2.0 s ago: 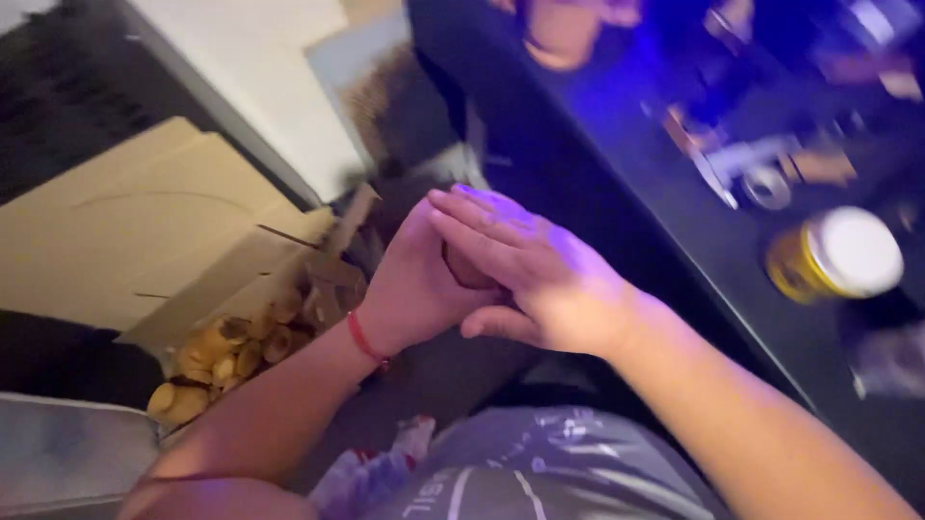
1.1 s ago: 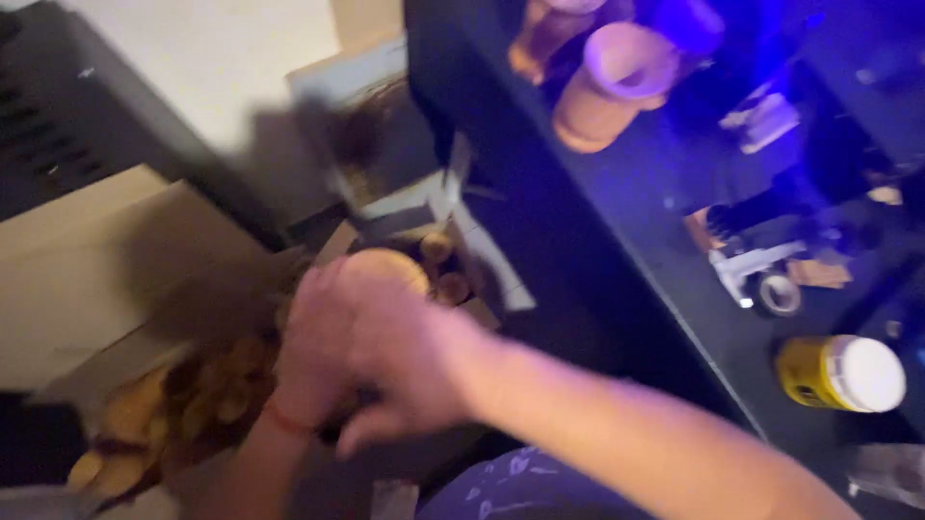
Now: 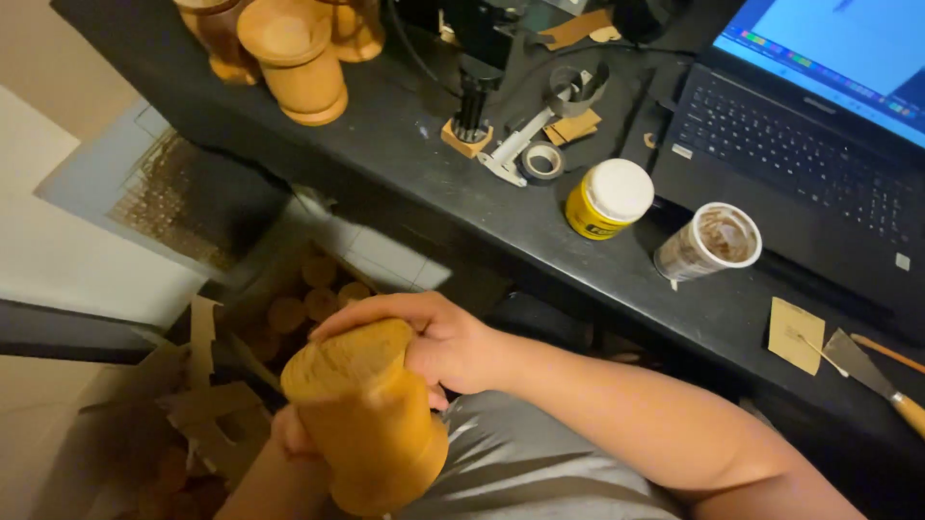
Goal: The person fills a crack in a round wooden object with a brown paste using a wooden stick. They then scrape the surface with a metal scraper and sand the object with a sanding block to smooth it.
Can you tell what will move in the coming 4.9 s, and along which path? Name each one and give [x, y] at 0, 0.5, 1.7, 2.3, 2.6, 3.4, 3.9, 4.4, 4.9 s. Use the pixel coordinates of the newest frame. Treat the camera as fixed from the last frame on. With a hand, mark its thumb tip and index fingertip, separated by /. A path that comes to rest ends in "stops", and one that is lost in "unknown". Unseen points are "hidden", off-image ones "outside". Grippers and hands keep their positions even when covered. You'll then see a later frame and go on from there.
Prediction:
round wooden mug: [367, 416] [548, 342] [809, 489] [768, 424] [725, 403] [729, 456] [713, 476] [701, 470] [701, 466]
thin wooden stick: [824, 355] [824, 355] [824, 355] [824, 355] [824, 355] [824, 355] [824, 355] [827, 354] [849, 337]
left hand: [364, 441]/[429, 397] [579, 416]/[548, 294] outside/[863, 431] [780, 475]/[775, 381] [728, 438]/[726, 376] [741, 511]/[728, 414] outside/[730, 424] outside/[714, 420] outside/[711, 416]
right hand: [367, 366]/[323, 340] [554, 319]/[535, 306] outside/[855, 443] outside outside outside [872, 487]/[858, 466] [864, 385]/[857, 371] [877, 366]/[879, 366]

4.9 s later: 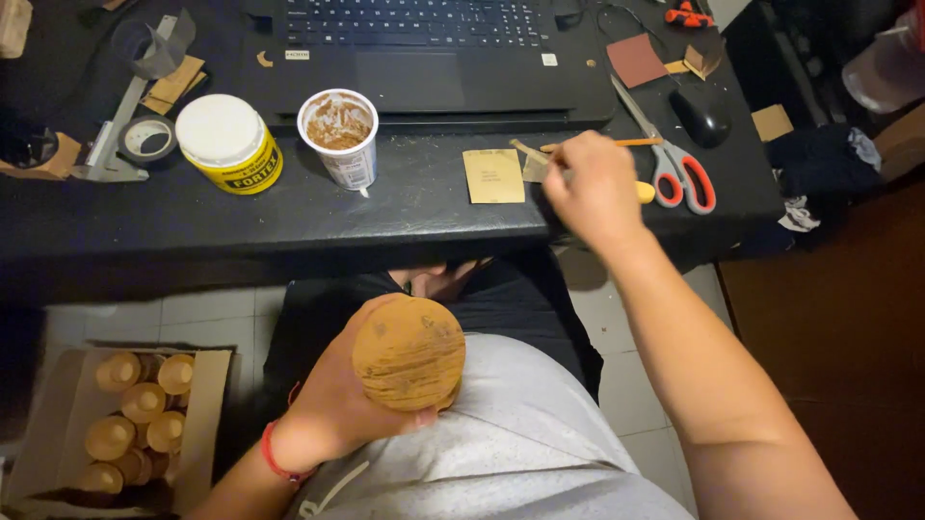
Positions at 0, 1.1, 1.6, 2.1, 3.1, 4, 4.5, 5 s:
round wooden mug: [409, 355] [385, 352] [401, 346] [372, 334] [268, 318] [118, 364] [164, 435] [170, 430]
tan sandpaper square: [494, 175] [494, 175] [494, 175] [494, 175] hidden [170, 317] [279, 427] [247, 432]
left hand: [435, 415]/[410, 302] [411, 406]/[385, 301] [437, 404]/[409, 307] [407, 402]/[376, 292] [316, 365]/[242, 271] [169, 397]/[107, 318] [191, 474]/[167, 401] [203, 469]/[164, 402]

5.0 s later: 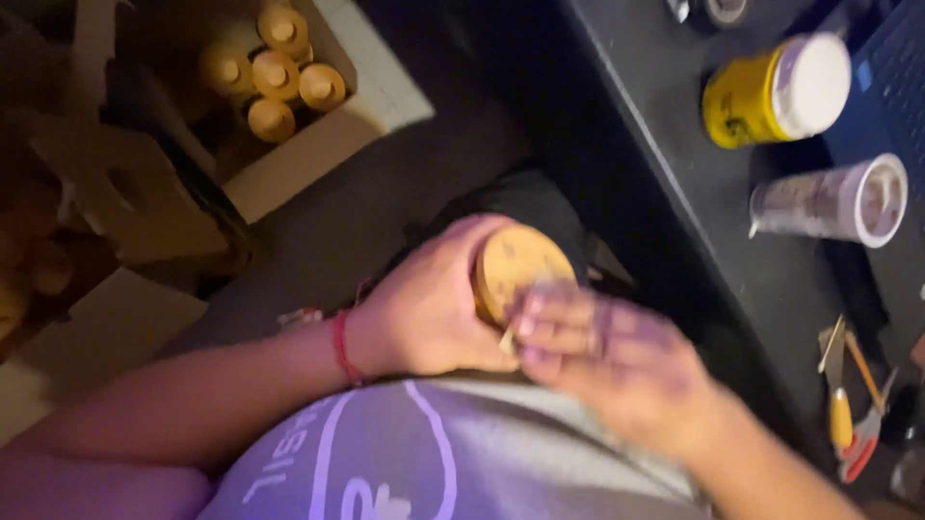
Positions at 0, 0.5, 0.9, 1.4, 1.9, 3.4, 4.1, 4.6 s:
round wooden mug: [520, 272] [511, 286] [510, 298] [512, 296] [518, 300] [518, 289] [525, 307] [532, 320]
tan sandpaper square: [528, 318] [522, 325] [558, 292] [549, 294] [544, 313] hidden [573, 276] [582, 275]
left hand: [535, 345]/[526, 237] [531, 338]/[522, 254] [527, 347]/[521, 256] [526, 340]/[525, 256] [532, 367]/[528, 261] [522, 367]/[526, 275] [526, 386]/[535, 273] [526, 383]/[538, 277]
right hand: [545, 350]/[526, 319] [546, 372]/[527, 346] [568, 369]/[531, 337] [564, 371]/[530, 344] [577, 362]/[542, 335] [519, 368]/[505, 325] [578, 385]/[554, 353] [600, 353]/[564, 345]

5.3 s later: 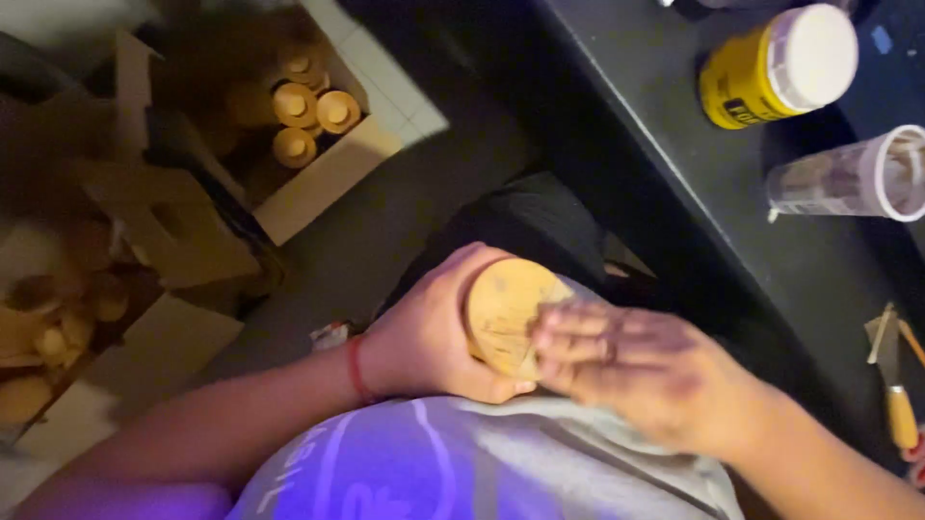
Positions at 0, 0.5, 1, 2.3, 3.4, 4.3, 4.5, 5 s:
round wooden mug: [512, 316] [517, 318] [505, 292] [519, 365] [503, 308] [489, 306] [498, 286] [496, 320]
tan sandpaper square: [549, 325] [560, 264] [498, 323] [494, 277] [550, 269] [511, 321] [445, 352] [463, 243]
left hand: [518, 375]/[519, 276] [524, 380]/[522, 275] [516, 374]/[517, 269] [532, 390]/[531, 289] [514, 370]/[508, 263] [506, 363]/[502, 260] [505, 360]/[502, 273] [507, 364]/[507, 249]
right hand: [579, 383]/[540, 361] [577, 354]/[538, 325] [549, 394]/[513, 365] [529, 364]/[487, 334] [574, 373]/[537, 366] [549, 342]/[514, 346] [495, 361]/[466, 346] [485, 326]/[444, 296]

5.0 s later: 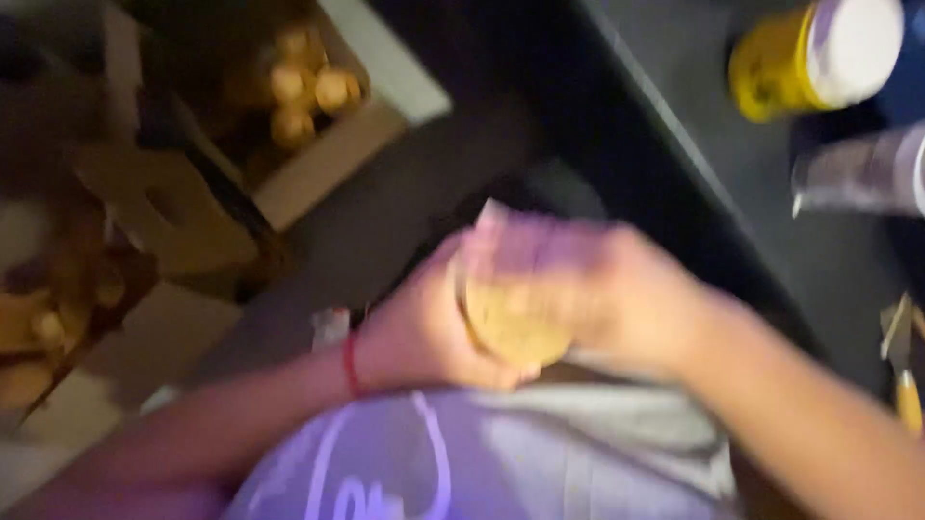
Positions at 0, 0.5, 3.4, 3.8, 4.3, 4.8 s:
round wooden mug: [515, 318] [507, 290] [486, 514] [529, 423] [565, 346] [721, 430]
tan sandpaper square: [486, 238] [558, 256] [923, 348] stops
left hand: [525, 364]/[528, 244] [510, 364]/[507, 241] outside/[533, 239] [575, 362]/[579, 165] [557, 461]/[618, 165] [699, 457]/[803, 324]
right hand: [509, 329]/[465, 295] [579, 363]/[545, 348] outside/[866, 230] [437, 506]/[462, 198] [684, 376]/[714, 360] [852, 511]/outside

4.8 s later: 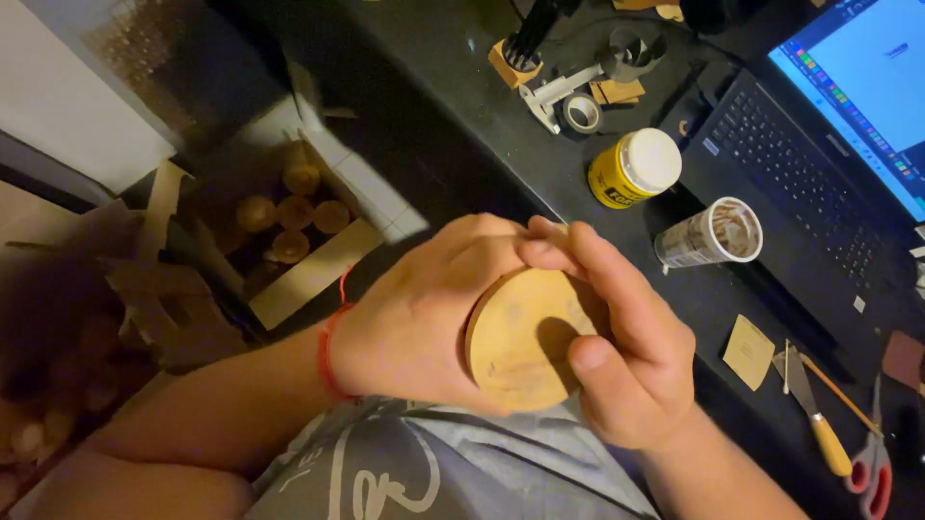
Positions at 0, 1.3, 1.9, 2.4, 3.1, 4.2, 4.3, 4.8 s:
round wooden mug: [532, 339] [544, 304] [541, 312] [549, 314] [559, 344] [585, 330] [586, 326] [592, 336]
left hand: [548, 385]/[546, 272] [572, 356]/[544, 226] [568, 370]/[546, 241] [564, 376]/[555, 237] [546, 419]/[576, 273] [568, 399]/[593, 260] [569, 396]/[594, 259] [599, 411]/[608, 294]
right hand: [581, 357]/[584, 235] [568, 382]/[598, 293] [559, 397]/[592, 302] [574, 386]/[595, 338] [579, 428]/[608, 350] [610, 416]/[651, 364] [608, 419]/[646, 368] [594, 459]/[599, 390]

